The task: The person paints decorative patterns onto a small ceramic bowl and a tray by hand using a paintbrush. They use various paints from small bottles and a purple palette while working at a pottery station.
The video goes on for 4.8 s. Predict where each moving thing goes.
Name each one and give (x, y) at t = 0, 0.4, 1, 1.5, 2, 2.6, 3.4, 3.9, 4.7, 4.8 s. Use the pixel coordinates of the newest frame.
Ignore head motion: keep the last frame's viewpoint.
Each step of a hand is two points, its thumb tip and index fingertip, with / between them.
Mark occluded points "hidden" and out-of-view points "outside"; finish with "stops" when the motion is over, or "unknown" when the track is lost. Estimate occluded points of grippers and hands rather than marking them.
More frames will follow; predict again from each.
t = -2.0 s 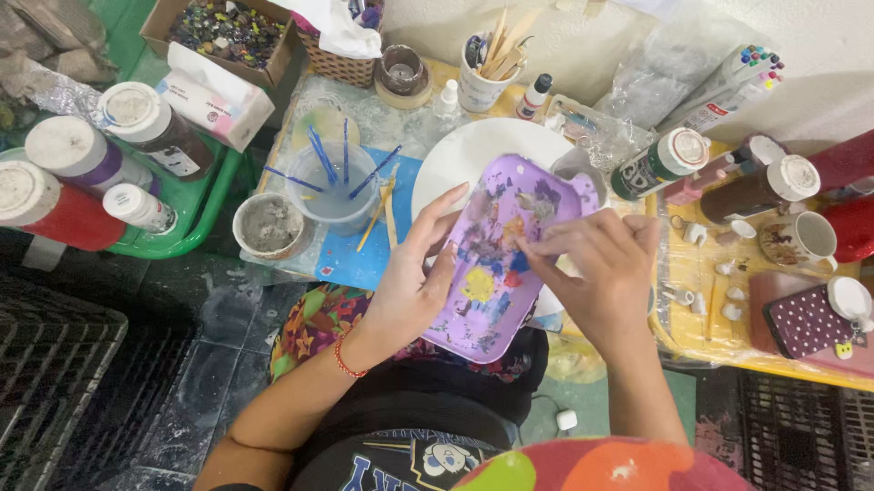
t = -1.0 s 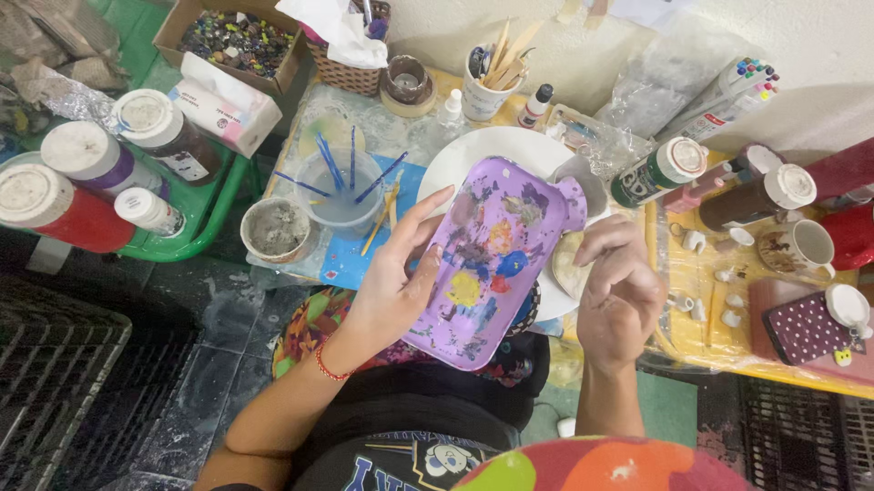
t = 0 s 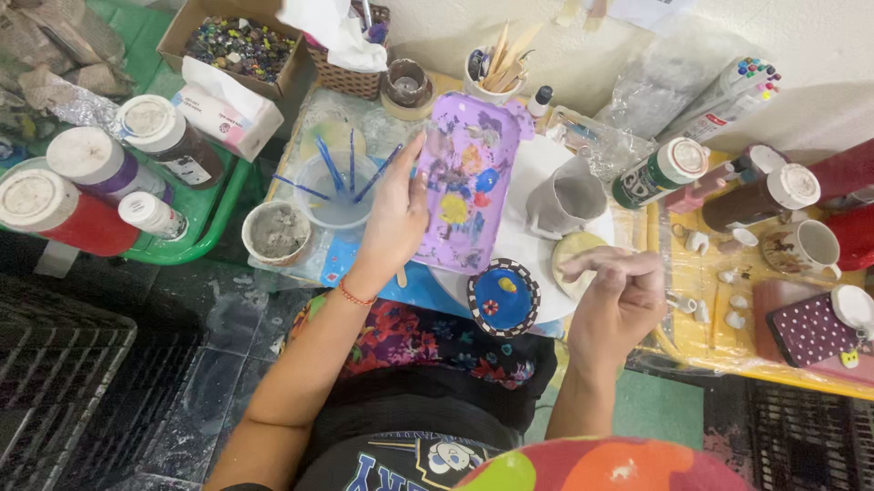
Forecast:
purple paint palette tray: (467, 183) (473, 183) (488, 186) (485, 200) stops
blue ceramic bowl with checkered rim: (503, 296) (503, 296) (503, 296) (503, 296) (512, 283) (545, 320) (589, 329) (609, 339) (649, 321) (644, 318)
left hand: (421, 177)/(419, 133) (435, 169)/(443, 133) (466, 191)/(460, 146) (496, 356)/(497, 243) (497, 346)/(492, 238) (494, 411)/(511, 269) (537, 403)/(562, 271) (555, 408)/(574, 294) (554, 395)/(558, 290) (548, 392)/(554, 283)
right hand: (618, 265)/(608, 268) (613, 250)/(585, 259) (519, 219)/(504, 188) (630, 322)/(597, 306) (607, 325)/(602, 309) (610, 377)/(570, 295) (620, 352)/(573, 295) (621, 355)/(584, 308) (592, 356)/(610, 295) (583, 362)/(605, 299)

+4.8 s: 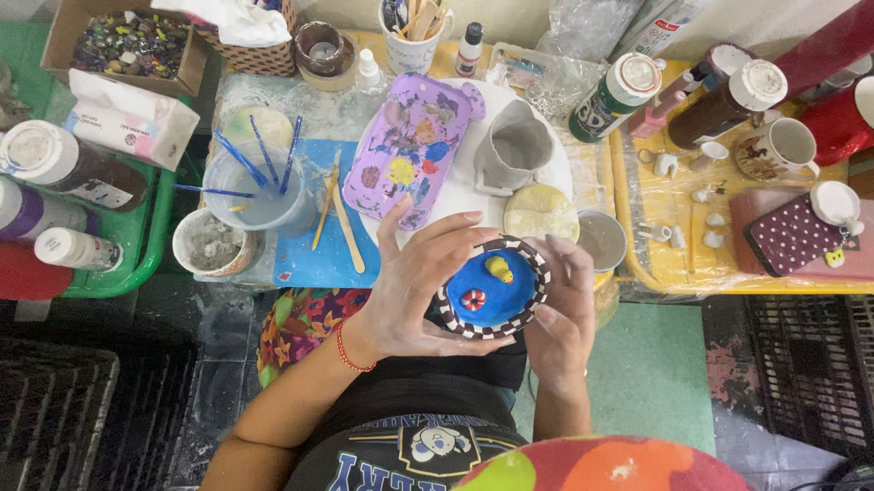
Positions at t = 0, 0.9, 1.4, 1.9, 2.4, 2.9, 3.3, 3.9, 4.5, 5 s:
blue ceramic bowl with checkered rim: (493, 286) (614, 279) (615, 301) (474, 273) (475, 271) (479, 269) stops
left hand: (505, 349)/(475, 238) (594, 305)/(592, 216) (578, 279)/(600, 257) (461, 326)/(439, 246) (468, 322)/(436, 238) stops
right hand: (539, 310)/(558, 238) (632, 307)/(617, 278) (617, 345)/(621, 317) (496, 300)/(488, 312) (538, 299)/(531, 311) (501, 291)/(504, 293) (555, 290)/(542, 302) (563, 300)/(549, 306) (492, 307)/(497, 309) (451, 326)/(482, 304)

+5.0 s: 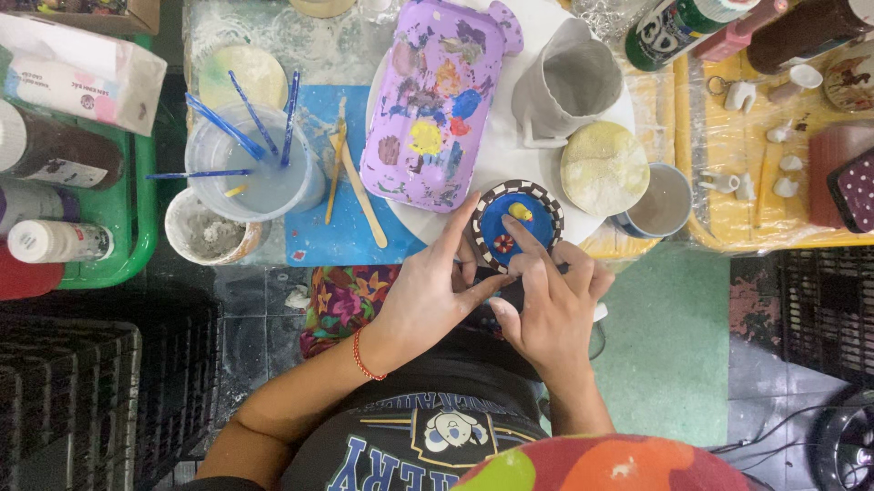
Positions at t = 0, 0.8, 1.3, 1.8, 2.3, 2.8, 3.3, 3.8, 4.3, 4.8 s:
small white bottle with red-striped label: outside outside outside outside (485, 178) (469, 255) (446, 282) (391, 244) (373, 242) (383, 244)
black bottle cap: outside outside outside outside (529, 168) (512, 249) (480, 282) (406, 230) (383, 226) (393, 227)
blue paintbrush: (291, 117) (291, 117) (291, 117) (291, 117) (291, 117) (291, 117) (291, 117) (291, 117) (222, 123) (266, 5)
left hand: (505, 283)/(469, 189) (467, 199)/(512, 140) (438, 35)/outside (526, 28)/outside (528, 191)/(515, 155) (494, 285)/(497, 242) (468, 329)/(466, 308) (432, 259)/(432, 233) (409, 252)/(407, 239) (417, 258)/(417, 238)
right hand: (481, 294)/(516, 267) (542, 202)/(533, 200) outside outside (511, 180)/(530, 134) (495, 268)/(505, 223) (510, 338)/(453, 296) (279, 89)/(303, 21) (217, 119)/(234, 124) outside

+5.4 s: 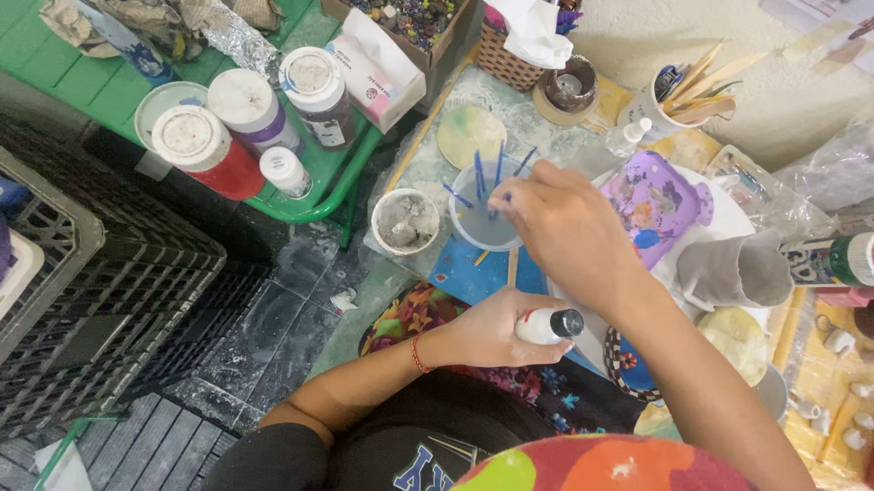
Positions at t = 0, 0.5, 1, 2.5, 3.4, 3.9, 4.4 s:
small white bottle with red-striped label: (537, 326) (533, 324) (538, 327) (542, 328) (541, 329) (544, 338) (581, 383)
black bottle cap: (567, 323) (563, 321) (568, 323) (572, 325) (565, 328) (550, 335) (586, 386)
blue paintbrush: (503, 203) (534, 181) (564, 176) (557, 189) (602, 197) (704, 379) (761, 427)
left hand: (564, 354)/(563, 337) (563, 351)/(564, 333) (567, 354)/(567, 340) (571, 355)/(571, 339) (574, 357)/(558, 348) (579, 364)/(556, 355) (616, 413)/(591, 399)
right hand: (501, 214)/(506, 206) (545, 180)/(544, 178) (577, 168)/(594, 165) (558, 187)/(584, 184) (619, 193)/(627, 194) outside/(808, 452) outside/(803, 484)

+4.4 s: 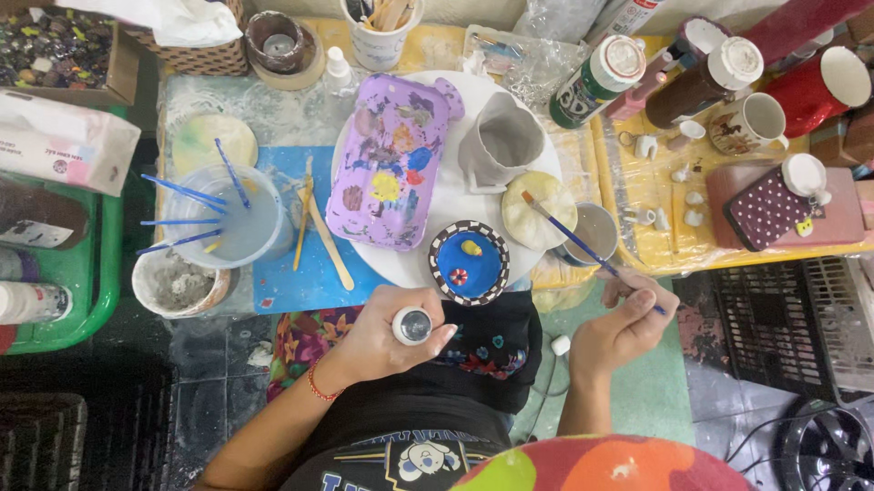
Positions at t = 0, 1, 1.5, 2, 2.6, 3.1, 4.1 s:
small white bottle with red-striped label: (410, 326) (410, 325) (410, 326) (411, 326) (412, 327) (412, 328) (454, 373)
black bottle cap: (415, 326) (412, 323) (412, 323) (414, 324) (415, 326) (416, 325) (482, 376)
blue paintbrush: (593, 254) (569, 253) (571, 248) (573, 246) (558, 255) (598, 263) (583, 340)
left hand: (453, 331)/(425, 334) (452, 331)/(423, 335) (452, 331)/(423, 335) (454, 331)/(424, 335) (454, 333)/(427, 337) (455, 331)/(426, 335) (474, 394)/(468, 367)
right hand: (647, 293)/(631, 282) (595, 300)/(589, 286) (595, 285)/(590, 277) (605, 281)/(593, 271) (571, 289)/(573, 284) (654, 312)/(647, 301) (504, 399)/(482, 364)

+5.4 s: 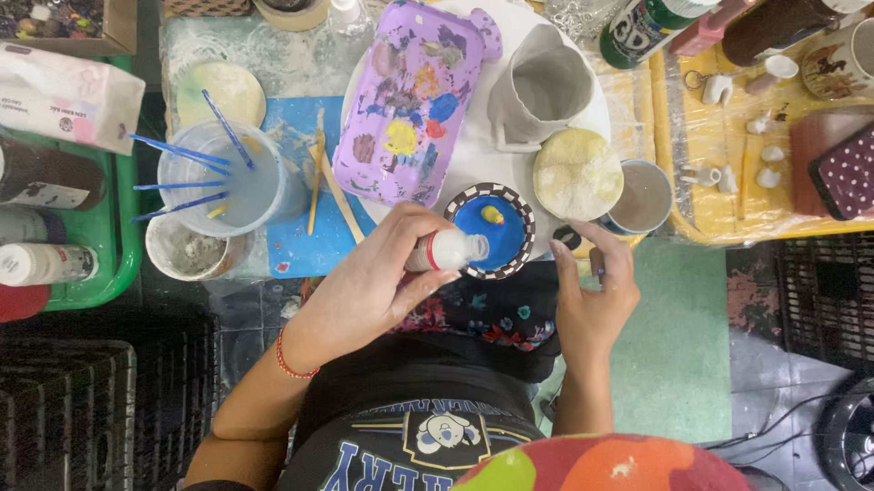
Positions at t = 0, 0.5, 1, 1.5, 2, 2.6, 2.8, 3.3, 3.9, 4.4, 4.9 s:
small white bottle with red-striped label: (441, 251) (445, 233) (444, 230) (447, 227) (451, 227) (463, 234) (465, 238) (460, 258) (449, 259) (430, 249) (405, 248)
black bottle cap: (565, 239) (562, 232) (563, 223) (562, 220) (562, 221) (524, 245) (528, 245) (511, 259) (495, 257) (470, 248) (447, 247)
blue paintbrush: hidden hidden hidden hidden hidden (592, 262) (590, 255) (598, 244) (582, 228) (582, 201) (561, 174)
left hand: (453, 283)/(445, 231) (453, 261)/(452, 209) (455, 257)/(452, 204) (454, 255)/(453, 203) (455, 253)/(457, 201) (471, 266)/(474, 209) (469, 269)/(475, 210) (467, 290)/(475, 238) (458, 276)/(471, 236) (439, 280)/(448, 228) (418, 280)/(412, 220)
right hand: (555, 245)/(579, 227) (555, 238)/(580, 233) (559, 231)/(580, 221) (555, 233)/(582, 216) (555, 236)/(582, 218) (508, 259)/(533, 228) (505, 258)/(532, 224) (511, 283)/(524, 240) (498, 292)/(506, 229) (466, 276)/(471, 226) (411, 249)/(461, 230)

